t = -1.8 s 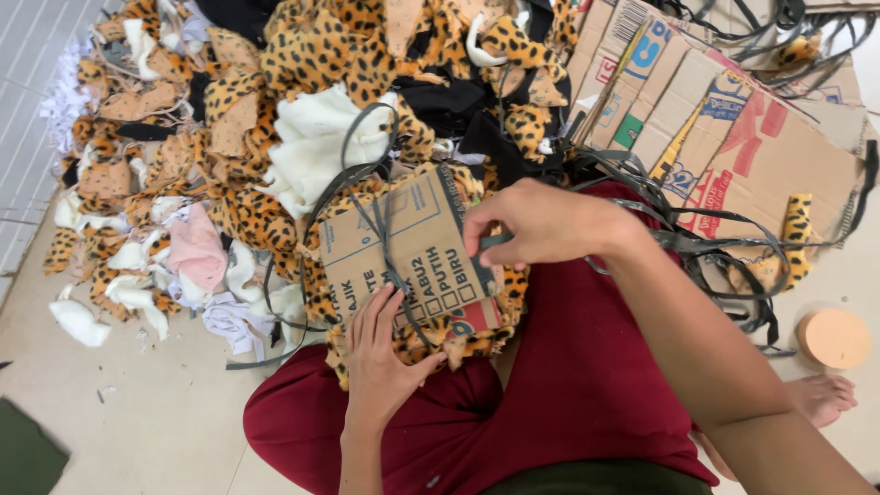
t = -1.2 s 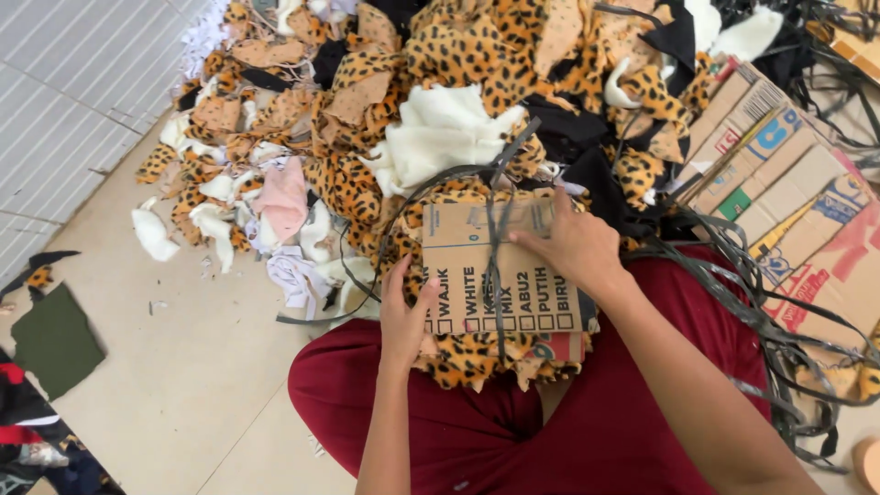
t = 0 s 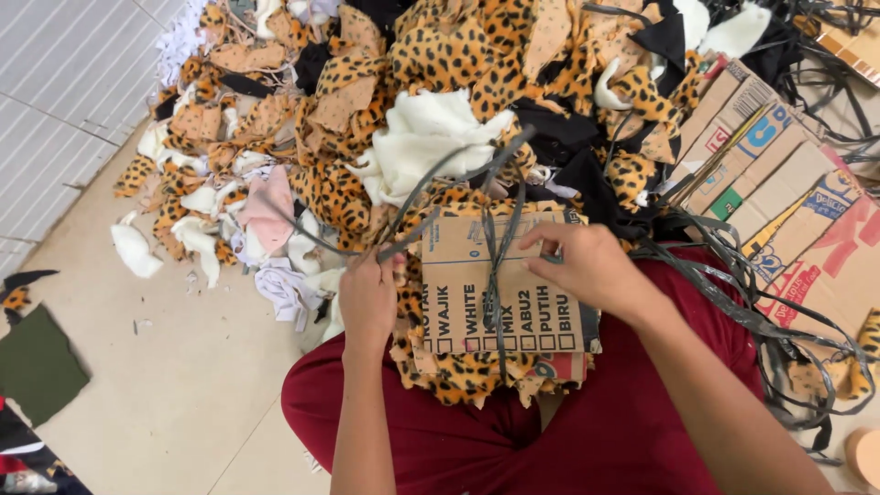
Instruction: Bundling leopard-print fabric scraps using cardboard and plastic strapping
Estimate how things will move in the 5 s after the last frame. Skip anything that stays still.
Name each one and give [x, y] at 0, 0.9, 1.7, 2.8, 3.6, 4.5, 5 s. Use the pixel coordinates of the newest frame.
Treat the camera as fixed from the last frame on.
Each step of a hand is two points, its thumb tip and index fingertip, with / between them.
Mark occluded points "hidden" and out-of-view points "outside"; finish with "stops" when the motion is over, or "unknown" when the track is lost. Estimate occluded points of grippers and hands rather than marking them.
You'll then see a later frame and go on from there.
black plastic strapping: [392, 250] [564, 237] [505, 269] [535, 289] [526, 250] [518, 268] [518, 266]
left hand: [386, 245]/[406, 265] [492, 253]/[512, 271] [488, 261]/[504, 255] [482, 260]/[491, 276] [529, 271]/[544, 254] [496, 271]/[521, 282] [493, 277]/[493, 289]
right hand: [529, 261]/[522, 245] [517, 205]/[481, 170] [520, 254]/[511, 251] [576, 284]/[571, 278] [575, 249]/[544, 234] [556, 290]/[545, 286] [532, 265]/[513, 277]

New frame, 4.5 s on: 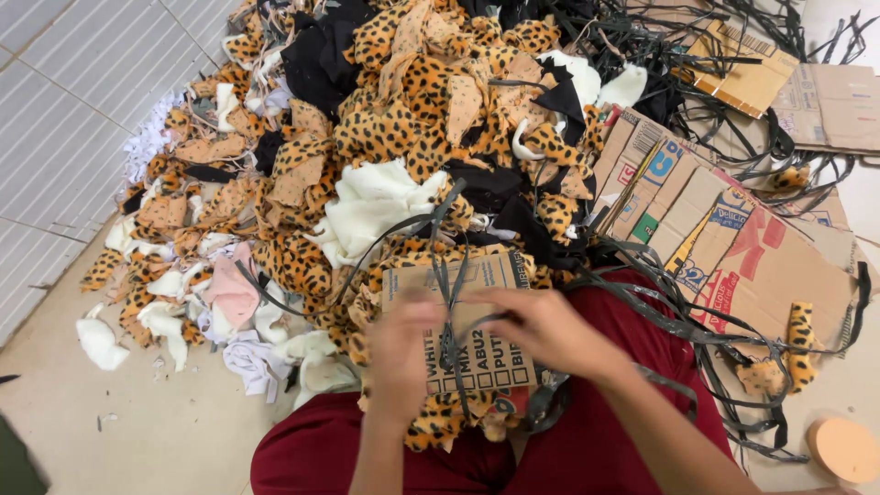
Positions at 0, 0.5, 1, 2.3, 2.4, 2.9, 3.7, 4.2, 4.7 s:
black plastic strapping: [461, 305] [461, 303] [452, 289] [443, 305] [438, 306] [443, 319] [444, 299] [516, 294] [524, 319]
left hand: [420, 309]/[447, 316] [432, 316]/[435, 327] [434, 293]/[453, 307] [453, 311]/[451, 311] [448, 311]/[437, 315] [405, 340]/[393, 361] [453, 307]/[455, 303] [438, 299]/[452, 296] [440, 299]/[453, 306]
right hand: [488, 320]/[479, 318] [459, 300]/[447, 314] [471, 323]/[464, 332] [440, 290]/[439, 310] [432, 288]/[436, 301] [492, 269]/[505, 275] [432, 302]/[433, 302] [630, 282]/[628, 287] [628, 253]/[622, 262]

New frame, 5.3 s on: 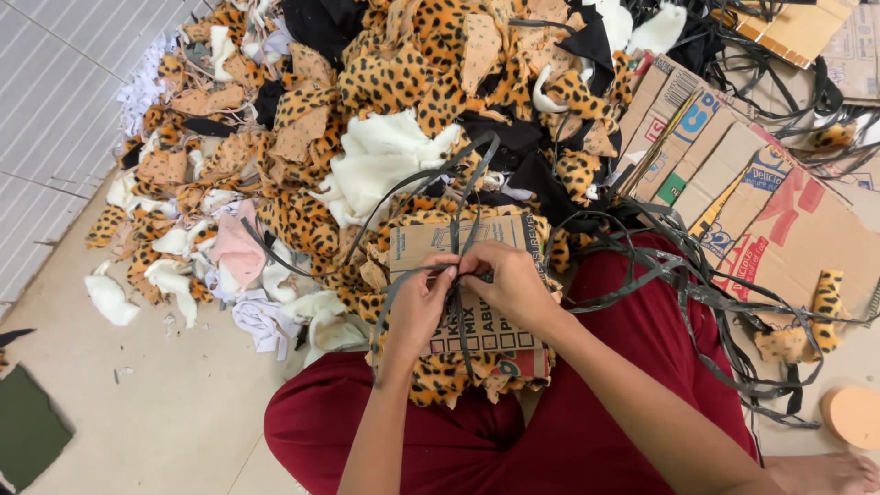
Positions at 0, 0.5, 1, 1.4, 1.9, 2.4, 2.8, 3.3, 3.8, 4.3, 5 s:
black plastic strapping: [461, 275] [453, 268] [451, 273] [453, 273] [451, 275] [509, 291] [573, 275] [529, 272] [566, 265] [544, 242] [590, 226]
left hand: [451, 268]/[465, 261] [448, 274]/[454, 261] [425, 261]/[430, 260] [414, 252]/[396, 254] [406, 257]/[382, 273] [447, 268]/[438, 237] [518, 295]/[523, 282] [522, 286]/[515, 289] [417, 280]/[375, 262] [417, 302]/[369, 302] [490, 288]/[491, 266]
right hand: [464, 281]/[463, 271] [461, 270]/[462, 264] [462, 260]/[449, 264] [460, 258]/[452, 271] [477, 284]/[488, 291] [556, 310]/[543, 300] [720, 251]/[704, 230] [535, 292]/[539, 286] [563, 261]/[560, 257] [551, 235]/[539, 236] outside

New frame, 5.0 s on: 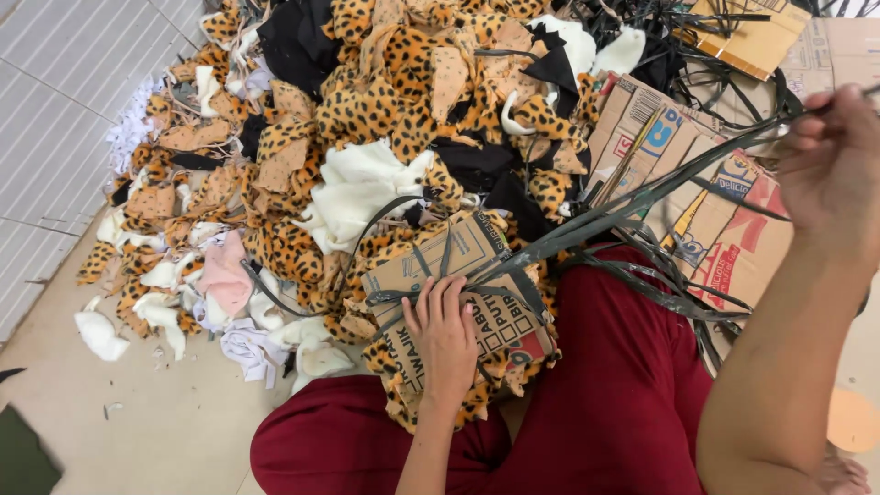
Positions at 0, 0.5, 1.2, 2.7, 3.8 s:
black plastic strapping: [557, 241] [577, 253] [488, 290] [440, 287] [453, 280]
left hand: [466, 305]/[466, 283] [485, 305]/[485, 299] [486, 298]/[481, 289] [405, 293]/[406, 295] [380, 301]/[355, 301]
right hand: [831, 94]/[830, 105] [730, 141]/[723, 132] [502, 300]/[490, 290] [447, 289]/[470, 291] [482, 258]/[504, 231]

